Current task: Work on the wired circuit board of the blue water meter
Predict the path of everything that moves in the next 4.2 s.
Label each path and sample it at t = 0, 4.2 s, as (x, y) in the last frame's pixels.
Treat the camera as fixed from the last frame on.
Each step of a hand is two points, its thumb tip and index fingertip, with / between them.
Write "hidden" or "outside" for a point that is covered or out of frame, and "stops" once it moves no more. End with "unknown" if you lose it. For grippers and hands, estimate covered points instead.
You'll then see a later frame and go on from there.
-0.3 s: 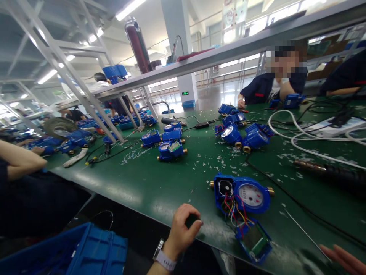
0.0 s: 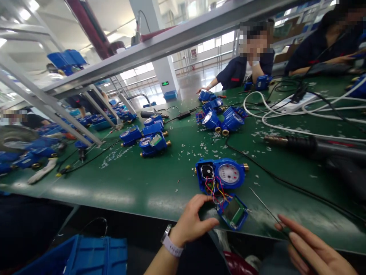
wired circuit board with LCD in blue holder: (233, 212) (221, 224)
left hand: (220, 221)/(215, 201) (219, 245)/(234, 219)

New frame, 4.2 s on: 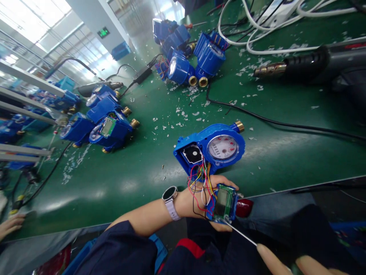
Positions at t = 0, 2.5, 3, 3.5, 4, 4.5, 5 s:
left hand: (227, 230)/(234, 188) (230, 235)/(235, 187) (227, 244)/(234, 189) (225, 225)/(233, 187) (226, 223)/(234, 189) (230, 229)/(233, 189) (226, 237)/(231, 183)

